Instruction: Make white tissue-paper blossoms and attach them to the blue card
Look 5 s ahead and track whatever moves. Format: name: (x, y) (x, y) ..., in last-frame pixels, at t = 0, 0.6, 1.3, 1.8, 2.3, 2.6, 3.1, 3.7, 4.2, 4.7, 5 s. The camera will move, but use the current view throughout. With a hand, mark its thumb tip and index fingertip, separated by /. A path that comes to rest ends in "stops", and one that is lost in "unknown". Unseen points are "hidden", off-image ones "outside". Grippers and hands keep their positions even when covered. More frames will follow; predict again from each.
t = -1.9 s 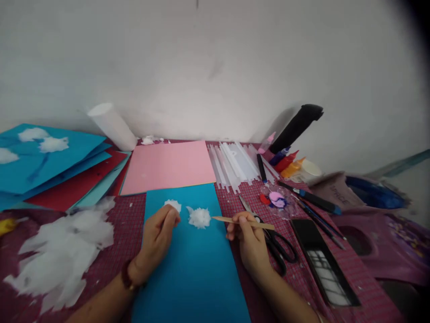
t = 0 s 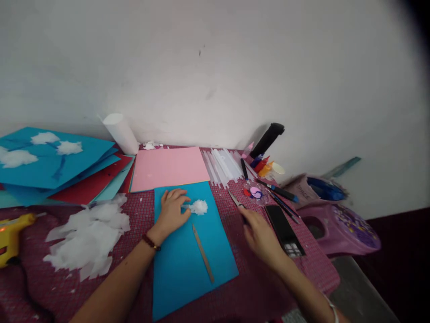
pointed wooden stick: (203, 254) (203, 254) (203, 254) (203, 254) (203, 254) (203, 254) (203, 254) (203, 254) (205, 232) (214, 190) (208, 196)
black-handled scissors: (243, 211) (241, 218) (218, 208) (217, 209) (237, 208) (253, 221) (234, 234) (247, 215) stops
small white tissue scrap: (189, 206) (189, 204) (191, 205) (191, 206) (184, 199) (158, 191) hidden hidden hidden hidden hidden
left hand: (187, 207)/(191, 203) (185, 202)/(188, 204) (188, 201)/(191, 203) (189, 202)/(192, 203) (179, 198)/(181, 199) (149, 194)/(152, 192) (179, 227)/(187, 218) (187, 218)/(190, 211) (197, 271)/(200, 267) (234, 265)/(231, 261) (233, 264)/(227, 262)
right hand: (244, 230)/(234, 215) (244, 237)/(235, 212) (223, 213)/(211, 203) (222, 214)/(210, 203) (241, 218)/(231, 200) (259, 234)/(256, 217) (237, 246)/(227, 234) (240, 231)/(234, 226) (216, 247)/(202, 241) (204, 192)/(201, 199) (198, 200)/(196, 203)

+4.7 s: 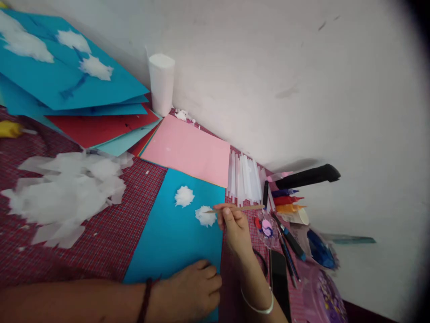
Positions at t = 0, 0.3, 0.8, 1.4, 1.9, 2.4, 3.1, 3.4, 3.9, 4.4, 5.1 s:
pointed wooden stick: (235, 209) (221, 208) (231, 210) (230, 211) (222, 212) (220, 214) (222, 212) (222, 212) (224, 210) (227, 212) (253, 209)
left hand: (215, 307)/(213, 300) (213, 305)/(208, 297) (212, 304)/(207, 295) (214, 304)/(207, 296) (212, 304)/(207, 296) (211, 303)/(206, 297) (211, 303)/(207, 296) (210, 304)/(206, 296) (210, 303)/(207, 297) stops
right hand: (224, 206)/(214, 211) (209, 207)/(204, 209) (217, 208)/(211, 210) (216, 209)/(211, 211) (211, 209)/(206, 213) (208, 212)/(202, 216) (210, 210)/(204, 213) (212, 210)/(207, 214) (211, 209)/(206, 214) (215, 211)/(209, 216) (241, 206)/(238, 205)

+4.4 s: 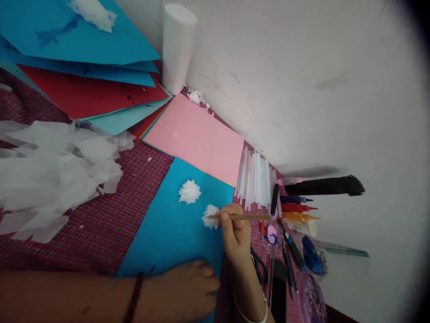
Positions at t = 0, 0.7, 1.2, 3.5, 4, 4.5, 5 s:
pointed wooden stick: (239, 217) (271, 219) (246, 230) (224, 212) (218, 203) (272, 230) outside
left hand: (206, 314)/(204, 307) (203, 312)/(204, 307) (197, 308)/(202, 303) (208, 309)/(200, 301) (203, 308)/(197, 297) (201, 309)/(200, 300) (202, 314)/(209, 308)
right hand: (224, 214)/(216, 219) (256, 212)/(252, 211) (238, 223)/(228, 217) (212, 207)/(203, 204) (208, 198)/(200, 189) (262, 225)/(253, 213) outside/(234, 307)

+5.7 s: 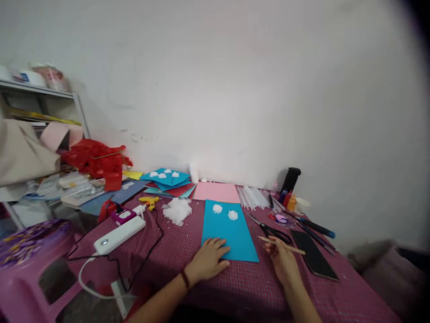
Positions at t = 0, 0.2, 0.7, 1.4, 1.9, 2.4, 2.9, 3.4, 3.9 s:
pointed wooden stick: (282, 245) (278, 241) (273, 242) (251, 237) (226, 223) stops
left hand: (229, 263)/(233, 248) (225, 259)/(229, 248) (223, 257)/(227, 251) stops
right hand: (275, 238)/(270, 237) (275, 238)/(269, 237) (268, 236)/(261, 237) (253, 238)/(245, 231) (223, 220)/(220, 222) (227, 223)/(222, 224) (226, 225)/(222, 226) (225, 223)/(221, 223) (227, 226)/(223, 227)

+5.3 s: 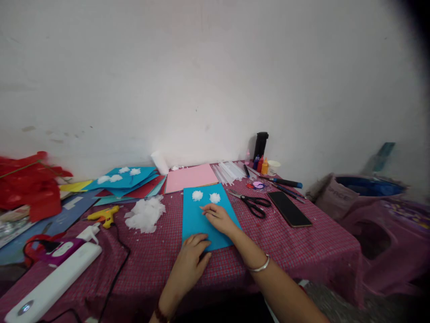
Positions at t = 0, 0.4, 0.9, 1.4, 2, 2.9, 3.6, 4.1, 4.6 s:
pointed wooden stick: (209, 210) (204, 214) (226, 211) (224, 217) stops
right hand: (206, 214)/(201, 212) (204, 216)/(200, 215) (225, 209)/(226, 214) (223, 215)/(223, 220) (222, 216)/(222, 222) stops

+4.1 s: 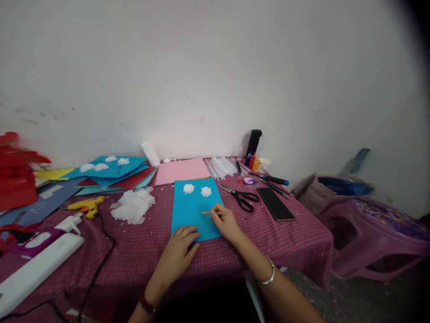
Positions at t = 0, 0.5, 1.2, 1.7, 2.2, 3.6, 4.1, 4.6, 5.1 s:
pointed wooden stick: (213, 213) (213, 213) (202, 200) (212, 200) (196, 200) (209, 215) (208, 213) (208, 219) (223, 225)
left hand: (197, 243)/(202, 236) (197, 243)/(202, 236) (197, 244)/(202, 237) (197, 244)/(202, 237) (196, 244)/(202, 238) (196, 244)/(201, 237) (195, 244)/(201, 237) (196, 244)/(201, 237) (181, 234)/(177, 251)
right hand: (212, 211)/(212, 217) (212, 212)/(211, 218) (202, 199)/(201, 202) (210, 198)/(209, 202) (196, 197)/(195, 202) (207, 216)/(204, 216) (206, 218)/(200, 215) (203, 220)/(198, 216) (223, 204)/(222, 224)

